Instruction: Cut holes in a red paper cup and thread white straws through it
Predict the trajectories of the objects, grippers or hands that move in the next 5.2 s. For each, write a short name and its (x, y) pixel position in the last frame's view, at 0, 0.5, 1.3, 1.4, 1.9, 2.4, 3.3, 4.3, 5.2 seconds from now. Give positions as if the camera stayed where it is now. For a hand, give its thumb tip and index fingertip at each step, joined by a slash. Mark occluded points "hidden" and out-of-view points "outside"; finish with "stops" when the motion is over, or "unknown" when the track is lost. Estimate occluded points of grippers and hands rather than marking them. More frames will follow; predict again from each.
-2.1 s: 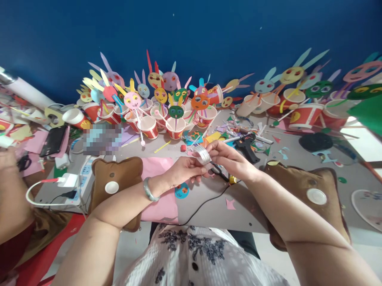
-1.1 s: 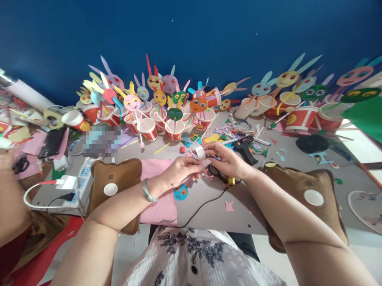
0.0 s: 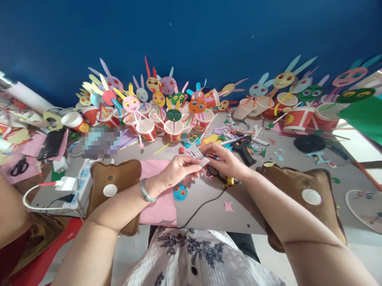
roll of clear tape: (197, 153) (197, 153) (197, 153) (197, 153) (194, 152) (193, 154) (193, 159) (187, 160) (196, 162)
left hand: (206, 167)/(205, 169) (203, 162)/(202, 163) (200, 158)/(195, 159) (200, 158)/(194, 158) (196, 154)/(192, 150) (195, 155)/(192, 153) (193, 151)/(189, 159) (191, 148)/(187, 153) (197, 153)/(194, 155)
right hand: (202, 158)/(201, 154) (200, 158)/(201, 150) (199, 155)/(195, 148) (200, 154)/(196, 147) (199, 155)/(198, 149) (198, 157)/(198, 150) (195, 160)/(195, 152) (218, 149)/(216, 147) (207, 156)/(213, 158)

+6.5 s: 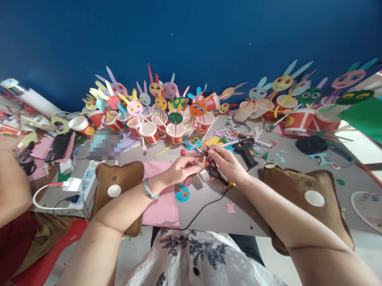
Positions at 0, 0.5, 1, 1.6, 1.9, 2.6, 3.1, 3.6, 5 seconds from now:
roll of clear tape: (204, 175) (202, 172) (203, 175) (204, 177) (203, 176) (205, 175) (202, 168) (198, 167) (202, 182)
purple thread snips: (205, 155) (202, 157) (201, 158) (200, 158) (200, 157) (200, 156) (212, 147) (209, 156) (209, 168)
left hand: (206, 167)/(199, 171) (209, 171)/(202, 174) (210, 170)/(203, 173) (208, 169)/(202, 173) (207, 168)/(202, 173) (206, 167)/(202, 170) (202, 159)/(197, 165) (196, 155)/(192, 160) (201, 169)/(197, 171)
right hand: (208, 149)/(207, 157) (202, 154)/(202, 162) (205, 152)/(206, 153) (224, 136)/(225, 137) (223, 139)/(218, 134) (212, 147)/(209, 143) (213, 144)/(214, 150) (211, 154)/(218, 160) (204, 171)/(208, 174)

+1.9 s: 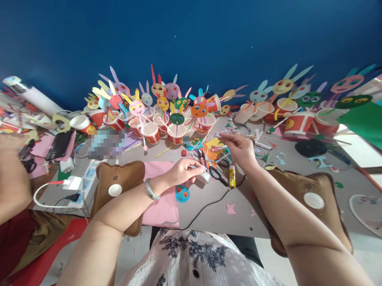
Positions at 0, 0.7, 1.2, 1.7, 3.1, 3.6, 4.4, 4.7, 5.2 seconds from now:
roll of clear tape: (204, 176) (206, 176) (203, 169) (198, 167) (203, 183) (203, 184) (200, 180) (199, 178) (200, 164)
purple thread snips: (201, 157) (201, 157) (213, 148) (210, 157) (210, 169) (210, 168) (211, 173) (210, 172) (214, 151)
thin pale pink strip: hidden hidden hidden hidden hidden hidden (178, 186) (179, 185) (181, 176)
left hand: (208, 169)/(202, 174) (207, 167)/(203, 170) (203, 160)/(198, 165) (197, 155)/(193, 160) (202, 170)/(198, 171) (202, 171)/(197, 171) (198, 163)/(197, 164) (198, 161)/(196, 164) (192, 151)/(188, 153)
right hand: (224, 140)/(219, 135) (213, 148)/(210, 143) (214, 144)/(215, 151) (212, 154)/(219, 161) (205, 171)/(209, 175) (204, 171)/(211, 175) (205, 182)/(202, 178) (202, 178)/(206, 179) (203, 156)/(205, 160)

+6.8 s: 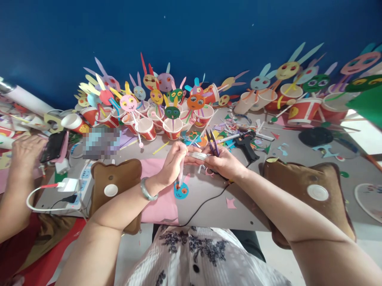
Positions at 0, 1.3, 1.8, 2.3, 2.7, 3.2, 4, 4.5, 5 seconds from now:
roll of clear tape: (199, 156) (200, 156) (199, 152) (200, 151) (200, 151) (202, 149) (202, 151) (199, 161) (199, 156)
thin pale pink strip: (181, 172) (178, 172) (177, 173) (178, 172) (178, 176) (178, 174) (178, 180) stops
left hand: (189, 145)/(186, 151) (189, 144)/(186, 149) (191, 147)/(188, 151) (191, 145)/(186, 153) (187, 143)/(189, 152) (189, 143)/(191, 149) (193, 154)/(192, 142) (201, 163)/(197, 161) (197, 157)/(192, 156)
right hand: (201, 158)/(204, 158) (201, 158)/(203, 154) (203, 152)/(204, 149) (203, 151)/(205, 148) (203, 152)/(206, 148) (206, 149)/(207, 148) (207, 153)/(207, 152) (201, 159)/(204, 159) (200, 158)/(199, 153)

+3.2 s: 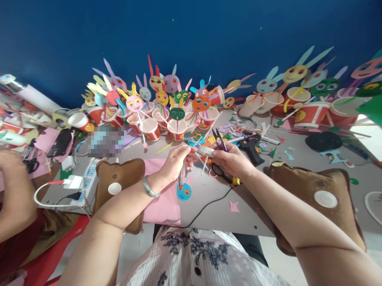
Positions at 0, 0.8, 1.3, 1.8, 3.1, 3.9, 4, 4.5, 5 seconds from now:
roll of clear tape: (206, 151) (206, 153) (203, 163) (203, 158) (201, 161) (203, 161) (203, 160) (202, 162) (202, 163)
purple thread snips: (220, 141) (221, 143) (218, 149) (218, 147) (218, 152) (221, 151) (221, 152) (220, 155) (219, 155)
thin pale pink strip: (182, 176) (181, 181) stops
left hand: (194, 145)/(195, 151) (197, 156)/(196, 144) (205, 164)/(201, 162) (201, 159)/(196, 158) (199, 164)/(193, 161) (199, 160)/(194, 161) (200, 161)/(193, 161) (200, 160)/(191, 162) (200, 165)/(192, 163)
right hand: (210, 151)/(212, 150) (211, 155)/(211, 154) (205, 161)/(209, 161) (205, 160)/(203, 155) (204, 168)/(204, 156) (207, 165)/(206, 157) (207, 166)/(207, 158) (205, 167)/(206, 159) (205, 170)/(205, 159)

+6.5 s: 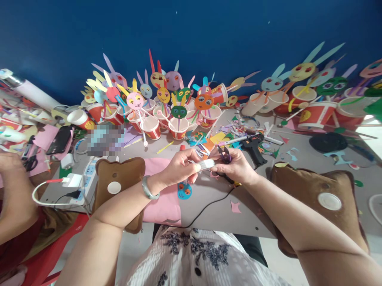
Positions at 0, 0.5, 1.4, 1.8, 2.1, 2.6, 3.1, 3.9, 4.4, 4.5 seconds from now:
roll of clear tape: (205, 164) (206, 162) (203, 159) (203, 157) (207, 155) (208, 160) (207, 154) (205, 155) (203, 157) (202, 157)
purple thread snips: (224, 155) (225, 152) (215, 163) (217, 161) (222, 152) (226, 150) (222, 152) (222, 151) (216, 161) (216, 161)
thin pale pink strip: (185, 185) (186, 182) (185, 180) (185, 180) (185, 176) (185, 179) (186, 177) (185, 178) (184, 181) (184, 181)
left hand: (202, 166)/(197, 163) (201, 164)/(198, 162) (196, 157)/(194, 162) (196, 158)/(193, 160) (203, 157)/(196, 156) (204, 160)/(201, 160) (202, 155)/(197, 155) (199, 151)/(195, 157) (196, 154)/(195, 159) (195, 155)/(193, 160)
right hand: (211, 170)/(211, 163) (212, 166)/(210, 159) (209, 161)/(207, 158) (206, 160)/(208, 157) (207, 159)/(212, 153) (214, 162)/(212, 155) (207, 160)/(214, 154) (207, 158)/(214, 154) (205, 162)/(209, 157) (205, 162)/(208, 158)

